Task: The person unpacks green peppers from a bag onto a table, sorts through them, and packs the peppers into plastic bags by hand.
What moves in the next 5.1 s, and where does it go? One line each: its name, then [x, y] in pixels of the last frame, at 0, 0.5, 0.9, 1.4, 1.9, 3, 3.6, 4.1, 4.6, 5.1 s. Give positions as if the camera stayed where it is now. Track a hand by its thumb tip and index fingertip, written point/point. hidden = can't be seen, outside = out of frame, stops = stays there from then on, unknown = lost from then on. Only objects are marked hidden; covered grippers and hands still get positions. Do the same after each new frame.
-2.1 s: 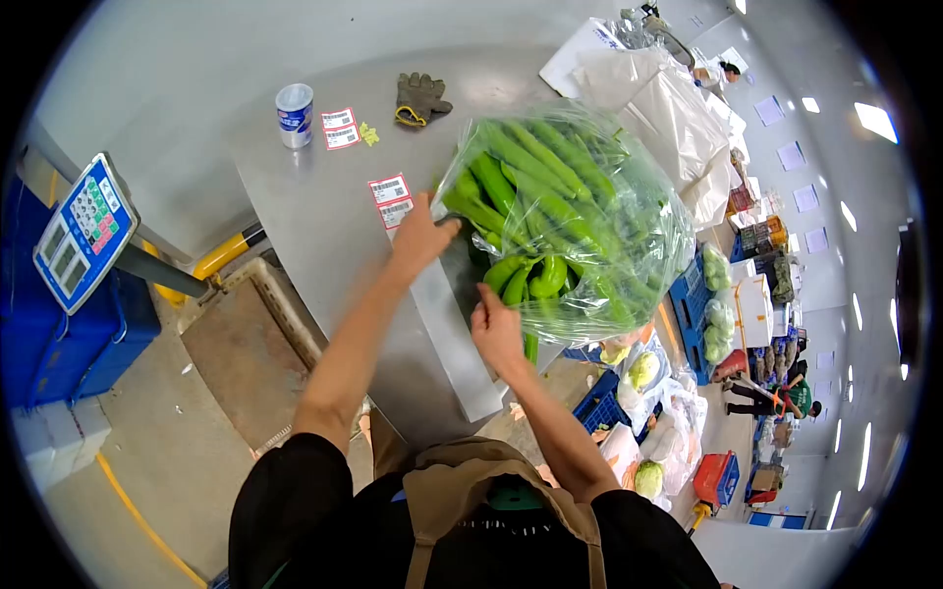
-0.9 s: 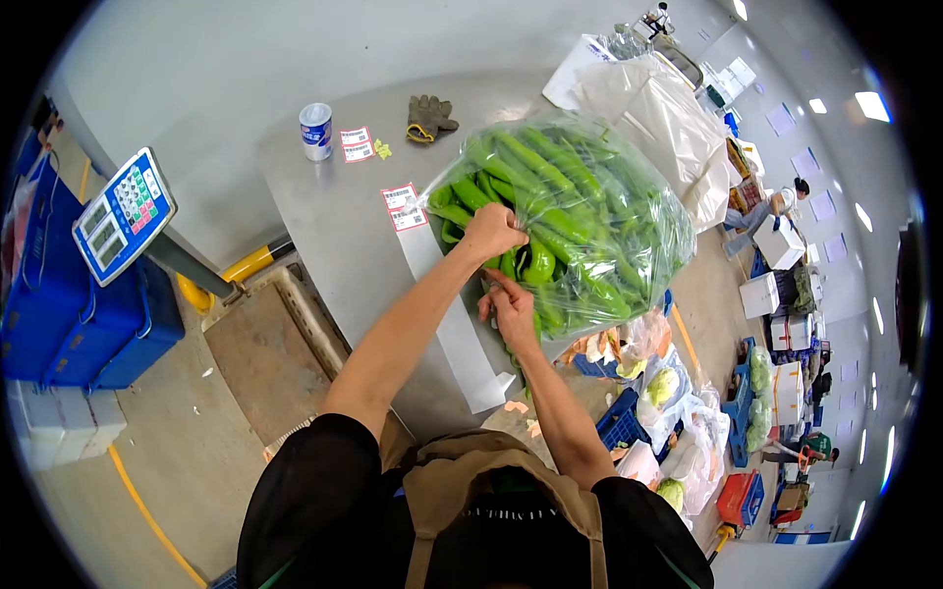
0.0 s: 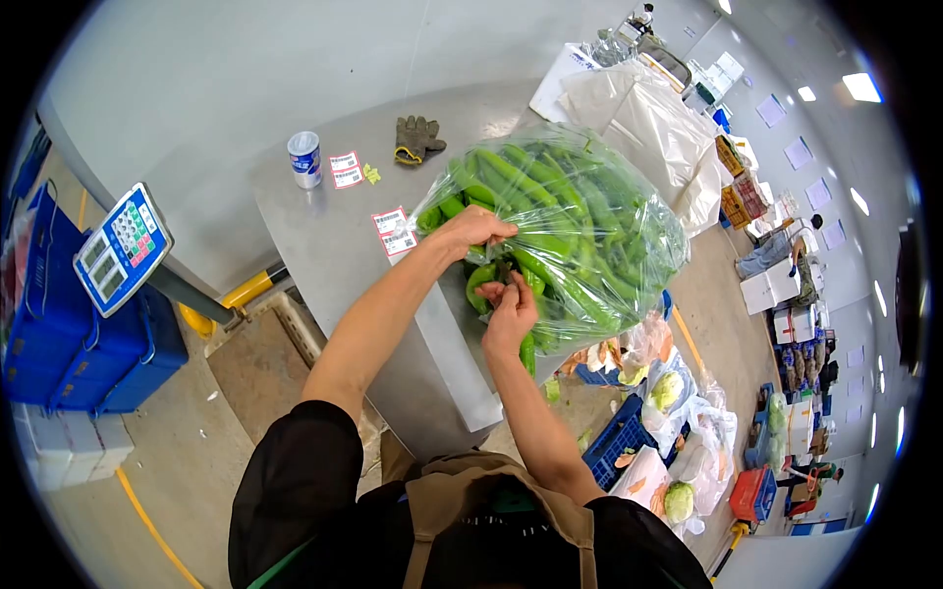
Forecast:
large clear bag of green peppers: [557, 236] [558, 236] [558, 234] [559, 233] [562, 236] [567, 243] [567, 246] [559, 240] [555, 211] [543, 179]
small knife: [502, 274] [499, 260] [497, 256] [493, 248] [488, 249] hidden hidden hidden hidden hidden
left hand: [518, 229]/[501, 238] [517, 231]/[504, 240] [517, 229]/[504, 238] [517, 228]/[504, 239] [516, 230]/[499, 238] [486, 340]/[479, 342] [496, 319]/[502, 316] [505, 321]/[492, 317] [534, 271]/[505, 282] [530, 234]/[508, 244]
right hand: [511, 283]/[510, 269] [507, 275]/[504, 261] [506, 263]/[503, 250] [501, 251]/[492, 243] [492, 264]/[485, 252] [540, 486]/[533, 479] [518, 485]/[512, 475] [634, 350]/[617, 347] [627, 259]/[620, 245] [630, 215]/[616, 207]

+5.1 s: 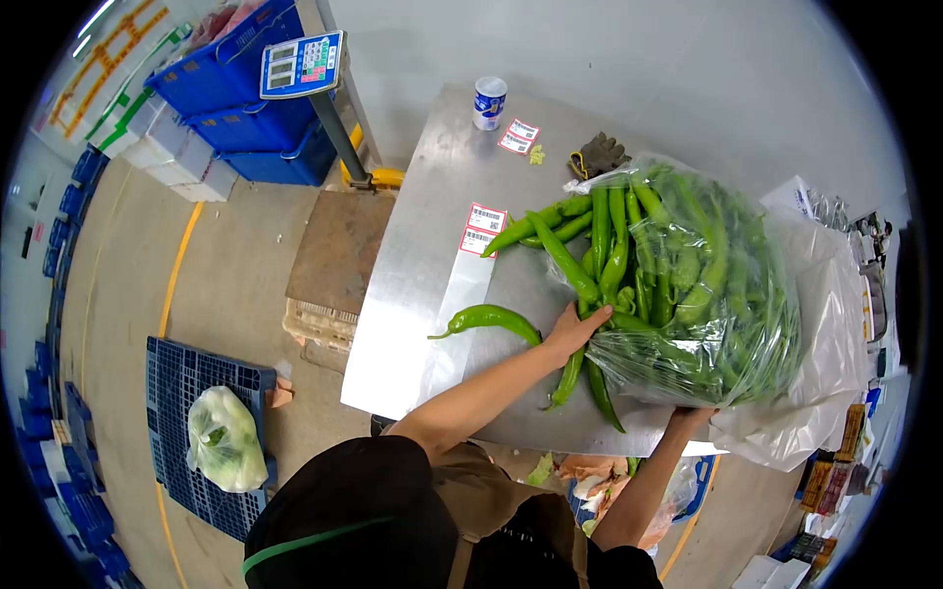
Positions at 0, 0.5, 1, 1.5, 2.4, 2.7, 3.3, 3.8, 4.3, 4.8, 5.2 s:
large clear bag of green peppers: [681, 283] [694, 298] stops
translucent white plastic bag: [818, 336] [818, 336] [818, 336] [818, 336] [818, 336] [818, 336] [818, 336] [816, 357] [829, 336] [828, 334] [833, 377]
left hand: [610, 307]/[591, 304] [475, 387]/[478, 362] [449, 400]/[452, 367] [467, 447]/[479, 430] [582, 446]/[577, 437] [660, 414]/[651, 417] [743, 486]/[754, 476] [802, 433]/[807, 425] [811, 405]/[816, 393] [848, 393]/[846, 390] [876, 404]/[872, 389]
right hand: [726, 389]/[722, 371] [527, 409]/[537, 386] [481, 376]/[488, 356] [458, 494]/[464, 490] [492, 516]/[500, 509] [496, 510]/[506, 506] [528, 516]/[526, 512] [767, 507]/[773, 502] [827, 420]/[835, 411] [835, 421]/[846, 408] [850, 443]/[860, 437]

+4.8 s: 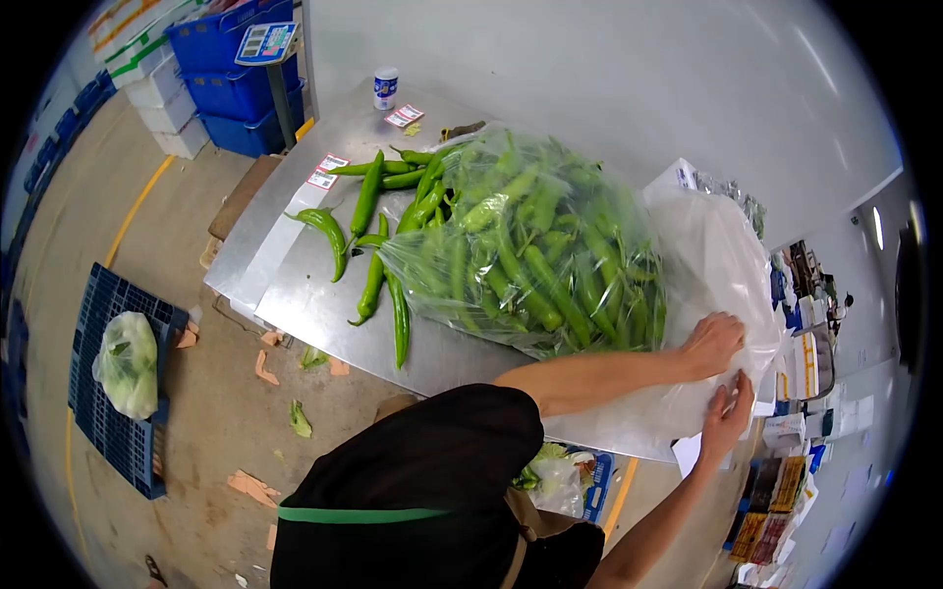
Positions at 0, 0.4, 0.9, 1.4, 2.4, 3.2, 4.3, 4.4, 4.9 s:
translucent white plastic bag: [715, 302] [725, 351] [688, 409] [622, 396] outside [362, 501] [161, 370] [166, 360] [173, 324]
left hand: [740, 348]/[737, 345] [798, 369]/[787, 351] [805, 377]/[800, 369] [744, 383]/[749, 362] outside [269, 488]/[266, 484] [105, 377]/[112, 367] [114, 382]/[109, 364] [104, 378]/[109, 366]
right hand: [728, 391]/[744, 374] [755, 411]/[774, 404] [754, 477]/[755, 462] [696, 512]/[702, 505] outside [307, 530]/[316, 519] [134, 357]/[129, 341] [132, 332]/[128, 316] [144, 250]/[147, 230]

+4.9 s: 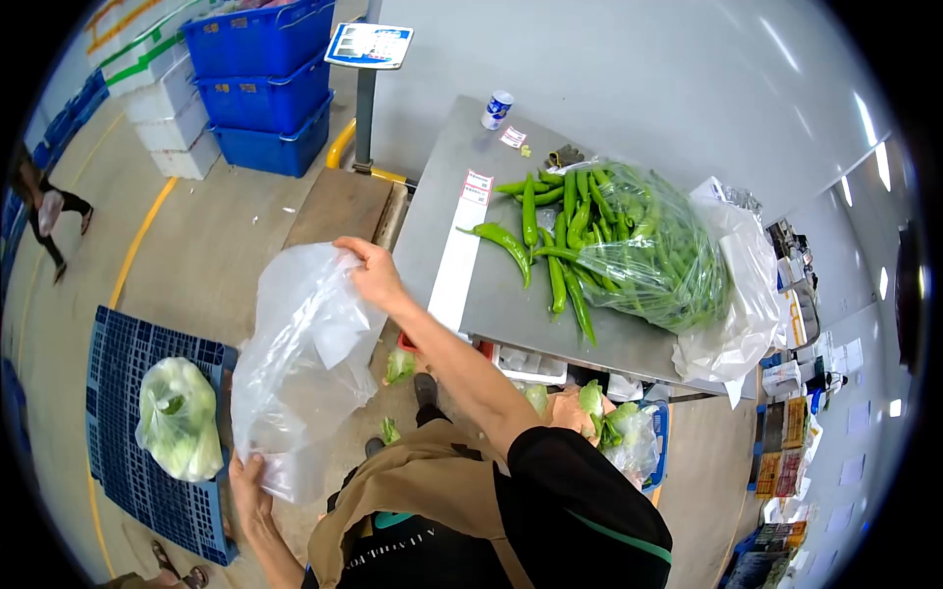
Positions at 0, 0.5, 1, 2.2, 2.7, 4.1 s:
translucent white plastic bag: [306, 361] [332, 308] [363, 201] [524, 164] [545, 161] [553, 152]
first handful of green peppers: [529, 218] [527, 216] [549, 198] [546, 156] [556, 139] [551, 135]
left hand: [257, 456]/[252, 437] [240, 301]/[264, 292] [245, 143]/[264, 148] [459, 145]/[466, 132] [511, 154]/[488, 123] [504, 146]/[491, 99]
right hand: [338, 268]/[334, 242] [505, 246]/[518, 229] [546, 205]/[555, 176] [573, 202]/[561, 203] [571, 187]/[603, 175] [577, 197]/[587, 184]

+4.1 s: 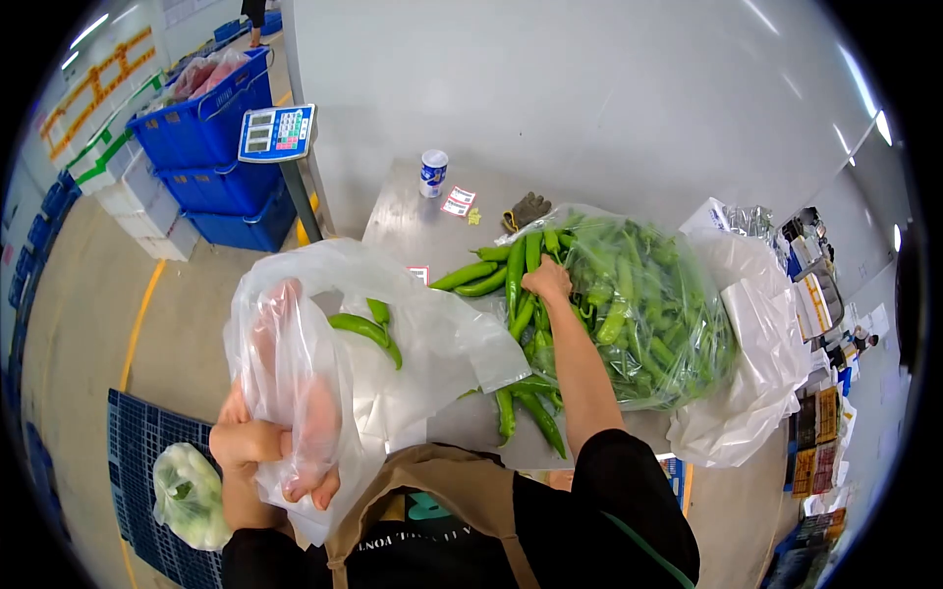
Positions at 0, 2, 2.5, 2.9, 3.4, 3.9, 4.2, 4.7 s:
translucent white plastic bag: [361, 368] hidden hidden hidden [281, 365] [253, 379] [344, 345] [345, 326]
first handful of green peppers: [365, 330] hidden hidden hidden hidden [310, 378] [390, 302] [373, 296]
second handful of green peppers: [542, 272] hidden hidden hidden [388, 422] [343, 430] [451, 379] [434, 370]
third handful of green peppers: hidden [548, 253] [576, 285] [580, 301] [447, 264] [447, 273] [400, 332] [397, 328]
fourth handful of green peppers: [471, 277] [471, 277] [471, 277] [471, 277] [471, 277] [471, 277] [471, 277] [492, 273]
right hand: [528, 281]/[543, 256] [538, 263]/[559, 245] [565, 260]/[566, 249] [597, 306]/[584, 245] [408, 379]/[428, 256] [383, 315]/[377, 297] [403, 366]/[378, 351] [493, 269]/[528, 256]

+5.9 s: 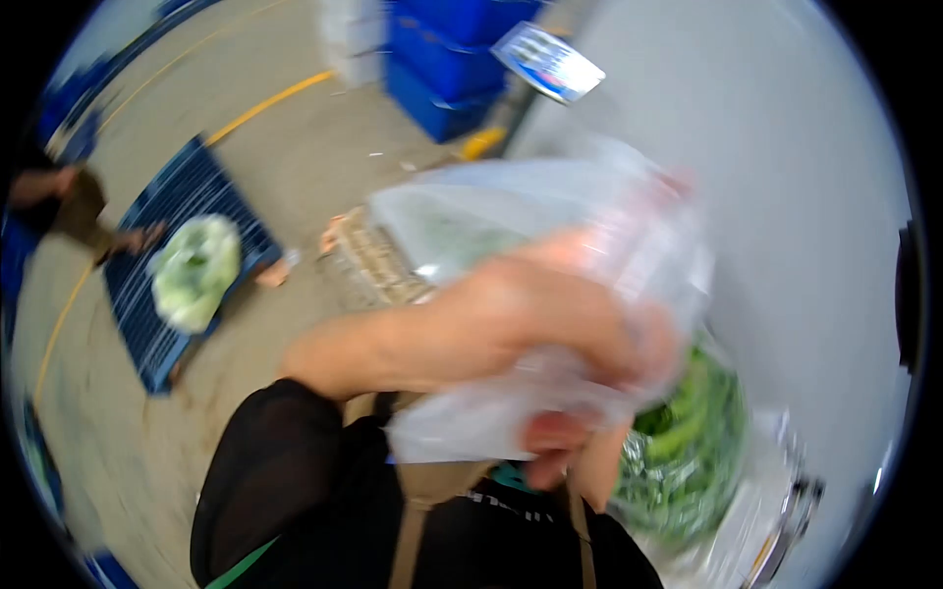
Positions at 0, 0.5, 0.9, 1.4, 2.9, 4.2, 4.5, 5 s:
translucent white plastic bag: [553, 287] [695, 332] [693, 354] [684, 382] [664, 330] hidden hidden hidden
first handful of green peppers: hidden [708, 352] [704, 377] [696, 413] [688, 356] hidden hidden hidden
second handful of green peppers: hidden [694, 422] [677, 454] [683, 472] [678, 413] hidden hidden hidden
third handful of green peppers: hidden [700, 382] [698, 408] [693, 433] [685, 356] hidden hidden hidden
fourth handful of green peppers: hidden [752, 422] [745, 459] [534, 274] [645, 306] hidden hidden hidden
fifth handful of green peppers: hidden hidden hidden [734, 467] [655, 377] hidden hidden hidden
left hand: [606, 350]/[657, 303] [689, 309]/[711, 252] [721, 334]/[751, 256] [683, 357]/[735, 258] [639, 290]/[679, 210] unknown
right hand: [622, 339]/[665, 334] [732, 428]/[785, 419] [751, 525]/[843, 467] [566, 300]/[592, 255] [602, 366]/[621, 363] [655, 342]/[677, 358] [644, 332]/[673, 354] [643, 362]/[661, 362]

